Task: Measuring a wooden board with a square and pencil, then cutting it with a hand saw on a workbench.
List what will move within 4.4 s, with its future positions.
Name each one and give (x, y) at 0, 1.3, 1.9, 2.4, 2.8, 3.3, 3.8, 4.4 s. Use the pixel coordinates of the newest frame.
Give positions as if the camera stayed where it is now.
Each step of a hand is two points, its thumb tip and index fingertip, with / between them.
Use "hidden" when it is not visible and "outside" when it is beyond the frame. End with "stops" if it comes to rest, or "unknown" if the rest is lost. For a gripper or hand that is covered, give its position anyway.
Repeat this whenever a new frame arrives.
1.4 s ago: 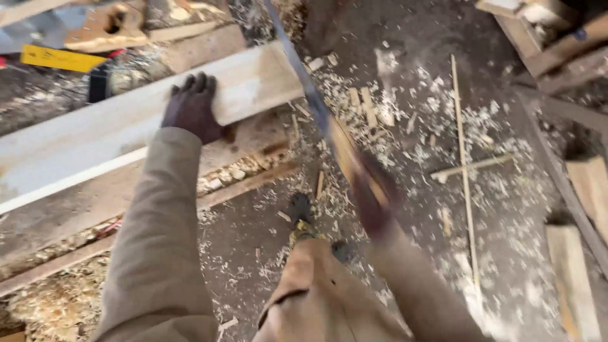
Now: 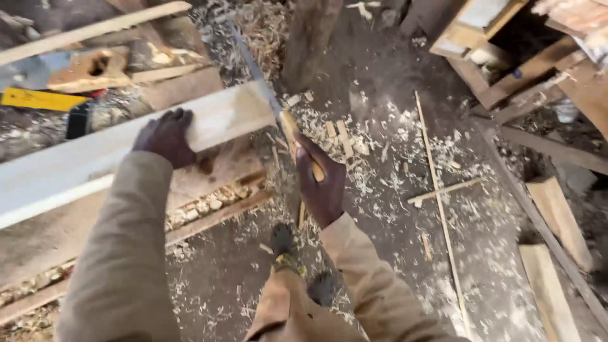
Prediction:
hand saw with light wooden handle: (273, 100) (271, 110) (267, 82) (257, 56) (271, 78) (284, 114) (293, 132) (269, 59)
long pale wooden board: (119, 154) (109, 126) (114, 99) (110, 106) (119, 104) (106, 102) (106, 100) (120, 101)
left hand: (202, 158)/(190, 112) (197, 96)/(185, 65) (198, 88)/(177, 68) (195, 82)/(173, 48) (195, 78)/(182, 49) (201, 81)/(182, 44) (202, 81)/(173, 45) (132, 88)/(77, 93)
right hand: (305, 157)/(299, 140) (311, 163)/(305, 146) (307, 142)/(300, 126) (288, 97)/(279, 80) (297, 116)/(294, 104) (314, 153)/(306, 134) (343, 194)/(335, 181) (306, 105)/(299, 91)

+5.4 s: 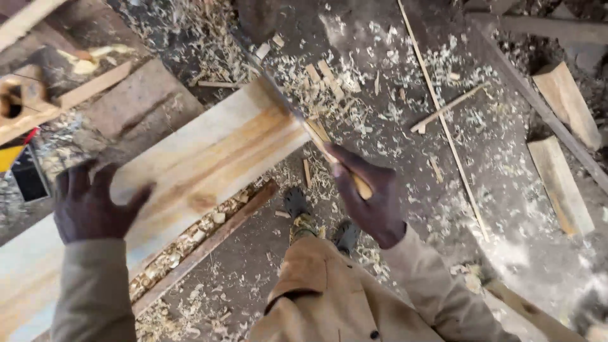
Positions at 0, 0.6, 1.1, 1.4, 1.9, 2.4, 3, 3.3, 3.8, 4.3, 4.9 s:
hand saw with light wooden handle: (292, 110) (249, 100) (302, 146) (251, 77) (299, 132) (333, 164) (340, 167) (270, 87) (284, 109) (337, 156) (346, 170)
long pale wooden board: (133, 211) (116, 187) (135, 177) (127, 172) (131, 182) (129, 180) (127, 186) (143, 187) (135, 184) stops
left hand: (155, 176)/(119, 167) (187, 194)/(144, 145) (227, 168)/(174, 110) (231, 163)/(178, 107) (233, 168)/(180, 109) (231, 168)/(177, 110) (231, 168)/(176, 110) (235, 169)/(183, 111) stops
right hand: (338, 164)/(328, 143) (300, 130)/(291, 112) (370, 193)/(355, 180) (305, 103)/(293, 90) (354, 168)/(329, 139) (403, 215)/(390, 201) (413, 228)/(402, 208) (317, 115)/(306, 98) (338, 148)/(328, 132) (398, 215)/(392, 207) (411, 230)/(405, 220)

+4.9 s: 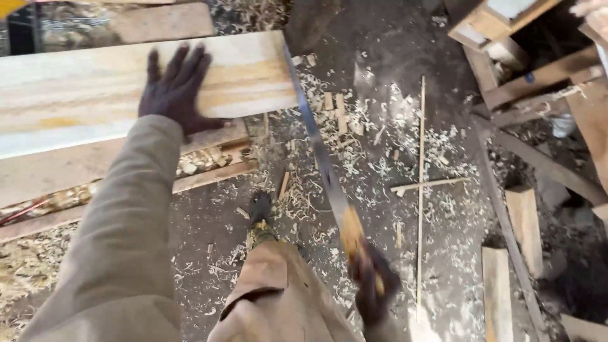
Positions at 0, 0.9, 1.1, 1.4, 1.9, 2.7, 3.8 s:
hand saw with light wooden handle: (326, 171) (308, 95) (327, 172) (302, 85) (325, 166) (310, 89) (355, 196)
long pale wooden board: (128, 92) (136, 97) (127, 99) (122, 79) (108, 98) (122, 104) (42, 91)
left hand: (232, 128)/(214, 55) (231, 125)/(213, 55) (230, 127)/(210, 54) (225, 127)/(208, 55) (227, 131)/(207, 57) (233, 128)/(221, 56) (353, 194)/(346, 186)
right hand: (360, 249)/(359, 237) (335, 160)/(333, 135) (364, 258)/(362, 240) (337, 151)/(328, 131) (355, 234)/(354, 213) (326, 130)/(318, 120) (369, 214)/(366, 204)

